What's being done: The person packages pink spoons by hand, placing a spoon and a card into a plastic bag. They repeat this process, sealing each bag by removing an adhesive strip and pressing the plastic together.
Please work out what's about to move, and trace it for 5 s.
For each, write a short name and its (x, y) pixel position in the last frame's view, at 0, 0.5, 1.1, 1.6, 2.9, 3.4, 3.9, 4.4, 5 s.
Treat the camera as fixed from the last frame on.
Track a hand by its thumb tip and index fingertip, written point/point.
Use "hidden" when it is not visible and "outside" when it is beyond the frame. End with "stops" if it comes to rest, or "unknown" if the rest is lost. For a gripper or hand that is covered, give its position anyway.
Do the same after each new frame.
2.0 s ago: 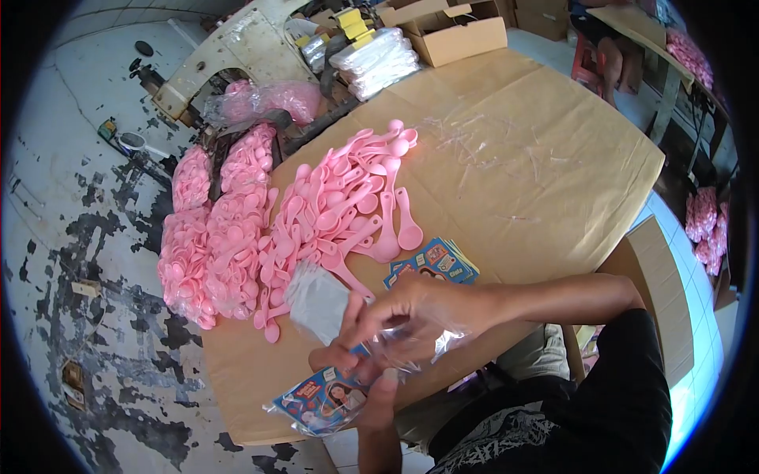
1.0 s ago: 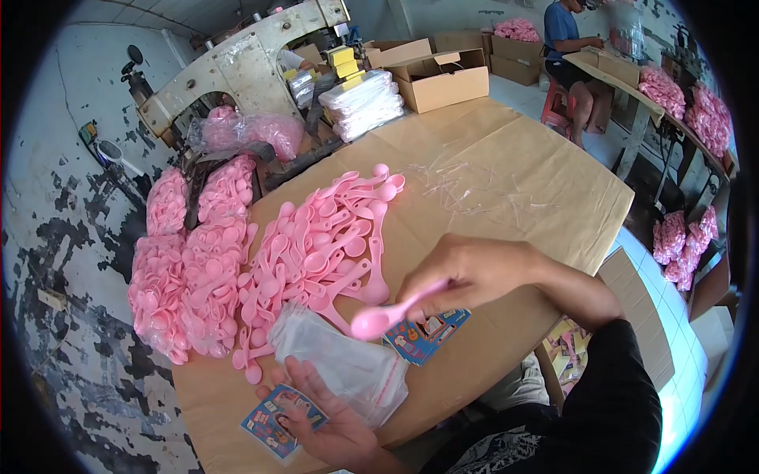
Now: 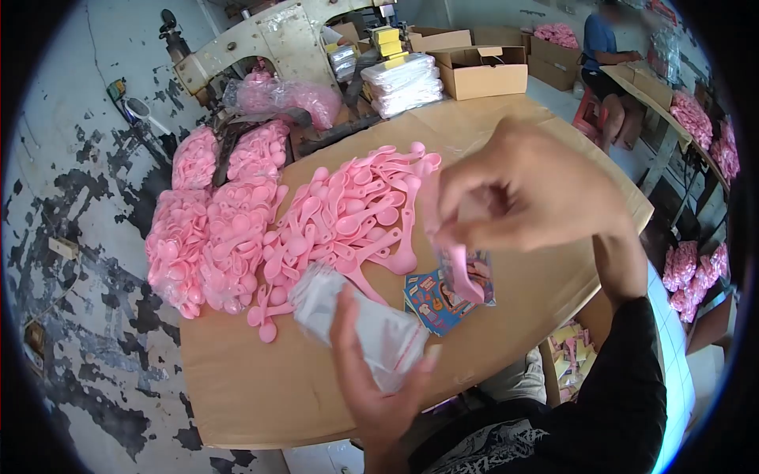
clear plastic bag: (460, 251) (447, 319) (455, 343) (461, 338) (422, 332) (433, 339) (432, 332) (556, 354) hidden
blue printed card with yellow back: (466, 276) (456, 353) (461, 368) (473, 365) (428, 352) (437, 347) (439, 342) (559, 353) hidden
pink plastic spoon: (460, 270) (461, 319) (466, 331) (478, 336) (422, 322) (429, 315) (433, 315) hidden hidden
thin clear adhesive backing strip: hidden hidden (428, 302) (527, 242) hidden hidden hidden hidden hidden
left hand: (435, 351)/(347, 299) (457, 330)/(445, 288) (435, 315)/(435, 291) (425, 323)/(429, 287) (403, 329)/(405, 303) (399, 333)/(414, 324) (432, 341)/(408, 341) (380, 382)/(362, 353) (368, 386)/(370, 365)
right hand: (464, 226)/(467, 219) (437, 261)/(410, 237) (447, 300)/(442, 284) (537, 248)/(540, 231) (436, 310)/(421, 303) (460, 303)/(446, 313) (460, 306)/(446, 290) (556, 305)/(551, 278) (382, 310)/(387, 298)

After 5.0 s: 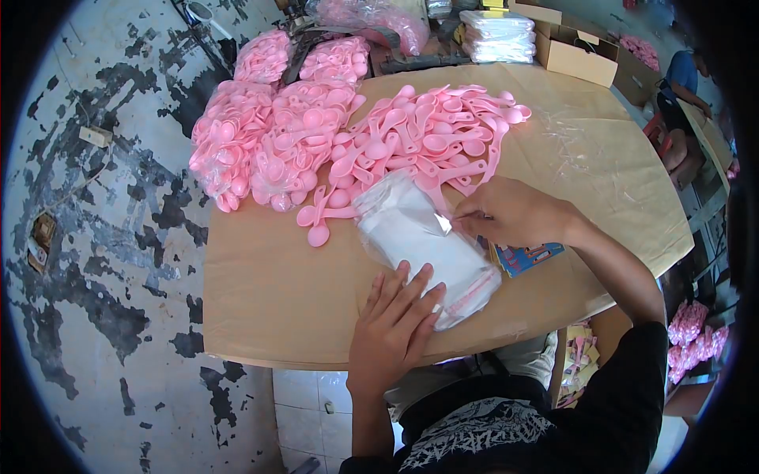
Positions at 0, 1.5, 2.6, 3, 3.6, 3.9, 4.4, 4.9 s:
clear plastic bag: (429, 246) (347, 278) (508, 277) (484, 313) (353, 270) (355, 270) (425, 265) (502, 197)
blue printed card with yellow back: (524, 254) (490, 236) (482, 284) (441, 339) (330, 286) (332, 287) (373, 284) (448, 226)
pink plastic spoon: hidden hidden hidden hidden (459, 166) (477, 197) (489, 242) (555, 175)
left hand: (428, 313)/(438, 289) (413, 254)/(397, 231) (510, 272)/(460, 209) (527, 326)/(507, 294) (345, 279)/(311, 239) (352, 274)/(310, 237) (399, 279)/(371, 231) (391, 277)/(347, 239)
right hand: (466, 233)/(469, 224) (516, 237)/(509, 230) (512, 274)/(509, 256) (506, 271)/(498, 261) (481, 172)/(467, 163) (496, 205)/(474, 196) (514, 243)/(491, 221) (578, 176)/(579, 161)

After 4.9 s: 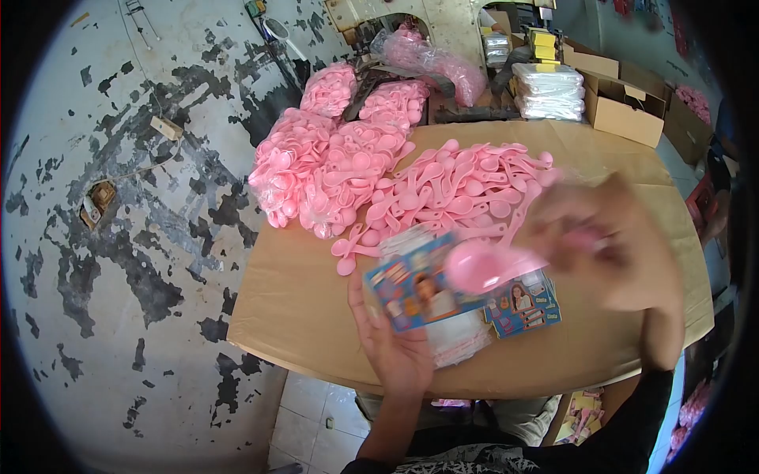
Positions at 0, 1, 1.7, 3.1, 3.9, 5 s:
clear plastic bag: (463, 270) (489, 334) (475, 334) (481, 340) (488, 337) (481, 299)
blue printed card with yellow back: (421, 284) (490, 373) (472, 362) (456, 374) (464, 373) (475, 327)
pink plastic spoon: (516, 257) (496, 335) (478, 326) (488, 335) (491, 329) (495, 279)
thin clear adhesive backing strip: hidden hidden hidden hidden (508, 271) (575, 252)
left hand: (374, 314)/(354, 276) (503, 353)/(506, 299) (453, 304)/(453, 273) (481, 294)/(497, 276) (480, 303)/(498, 269) (472, 241)/(496, 234)
right hand: (540, 260)/(545, 245) (501, 273)/(490, 251) (479, 284)/(477, 267) (536, 262)/(537, 260) (522, 274)/(523, 263) (588, 258)/(578, 254)

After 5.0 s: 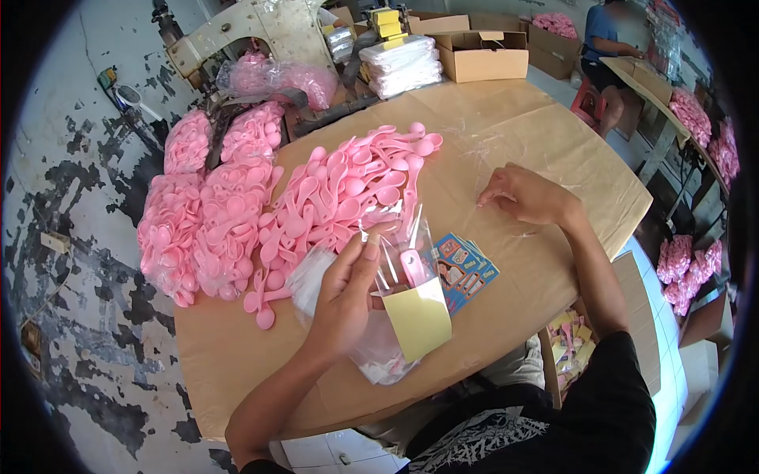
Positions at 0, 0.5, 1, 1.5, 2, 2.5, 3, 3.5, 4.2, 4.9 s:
clear plastic bag: (409, 290) (412, 288) (415, 287) (416, 287) (422, 293) (431, 300) (432, 287) (598, 339) hidden hidden
blue printed card with yellow back: (417, 319) (419, 323) (422, 324) (423, 313) (425, 308) (433, 314) (433, 304) (598, 345) hidden hidden
clear plastic bag: hidden hidden hidden hidden hidden hidden hidden (368, 322) (357, 310) (365, 324)
thin clear adhesive backing strip: (482, 204) (487, 193) (480, 168) hidden hidden hidden hidden hidden hidden hidden
left hand: (371, 244)/(393, 225) (370, 251)/(394, 233) (369, 244)/(391, 227) (368, 252)/(391, 228) (378, 251)/(399, 230) (379, 279)/(390, 277) (409, 297)/(386, 277) (357, 321)/(357, 306) (364, 343)/(351, 336) (376, 352)/(367, 315)
right hand: (497, 203)/(486, 204) (500, 194)/(496, 185) (512, 163)/(500, 149) (415, 272)/(406, 254) (420, 254)/(404, 245) (445, 262)/(427, 270) (436, 262)/(427, 243) (623, 306)/(624, 301) (379, 312)/(385, 294) (370, 287)/(359, 281)

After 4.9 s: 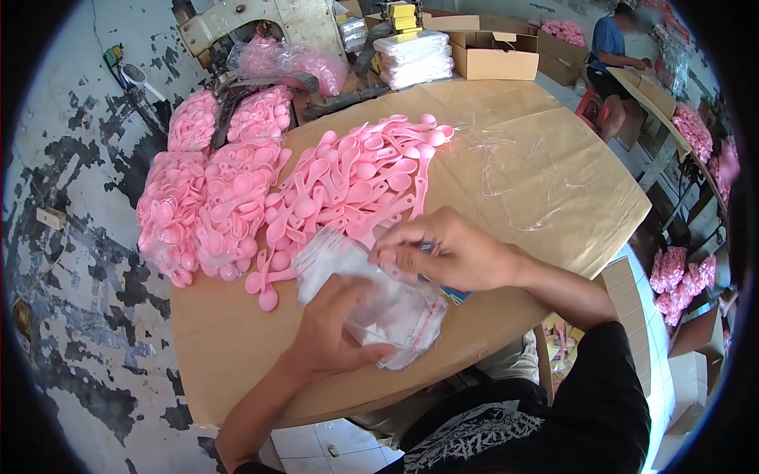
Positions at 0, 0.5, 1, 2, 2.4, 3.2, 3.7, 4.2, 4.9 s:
clear plastic bag: (382, 302) (377, 257) (338, 240) (340, 236) (338, 235) (388, 242) (333, 224) (340, 228) (384, 206)
blue printed card with yellow back: (451, 288) (463, 254) (432, 202) (403, 233) (402, 232) (367, 241) (293, 232) (300, 234) (355, 209)
pink plastic spoon: hidden hidden hidden hidden hidden hidden hidden (400, 200) (393, 221)
left hand: (392, 332)/(383, 294) (373, 208)/(395, 208) (353, 217)/(359, 214) (361, 221)/(371, 201) (355, 216)/(365, 195) (358, 217)/(365, 186) (330, 215)/(324, 192) (341, 229)/(329, 195) (323, 231)/(346, 197)
right hand: (390, 265)/(378, 258) (465, 251)/(453, 223) (438, 223)/(437, 210) (406, 260)/(397, 247) (409, 262)/(406, 255) (406, 239)/(397, 237) (419, 179)/(418, 181) (428, 203)/(416, 188) (444, 188)/(445, 181)

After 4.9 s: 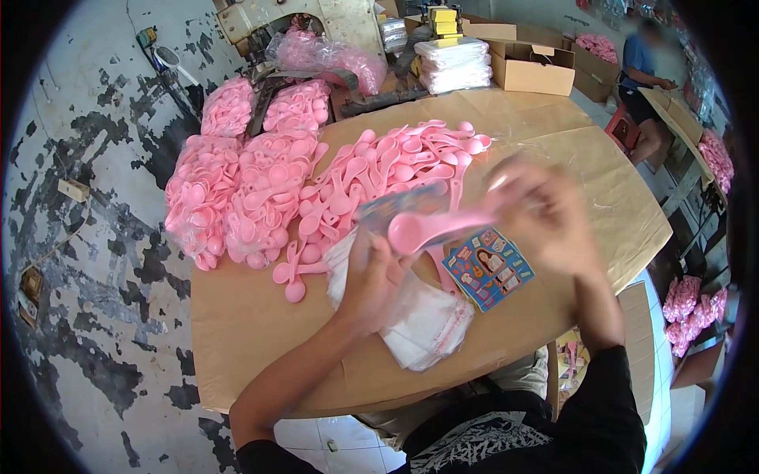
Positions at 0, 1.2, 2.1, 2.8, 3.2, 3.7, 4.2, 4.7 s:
clear plastic bag: (429, 211) (486, 257) (502, 275) (527, 264) (520, 290) (502, 278) (506, 255) (503, 265)
blue printed card with yellow back: (401, 211) (496, 283) (508, 307) (548, 274) (530, 326) (509, 300) (506, 286) (504, 286)
pink plastic spoon: (439, 226) (476, 253) (488, 275) (522, 287) (496, 305) (483, 280) (490, 235) (485, 248)
thin clear adhesive backing strip: hidden (466, 189) (526, 191) (539, 212) (585, 185) hidden hidden hidden
left hand: (366, 229)/(388, 198) (453, 209)/(468, 203) (477, 240)/(494, 235) (523, 264)/(505, 218) (519, 282)/(522, 276) (496, 248)/(499, 237) (482, 222)/(493, 217) (472, 210)/(479, 201)
right hand: (490, 200)/(490, 193) (486, 199)/(483, 180) (543, 170)/(546, 172) (557, 190)/(557, 193) (596, 181)/(585, 176) (509, 253)/(497, 239) (506, 235)/(496, 219) (506, 246)/(494, 235)

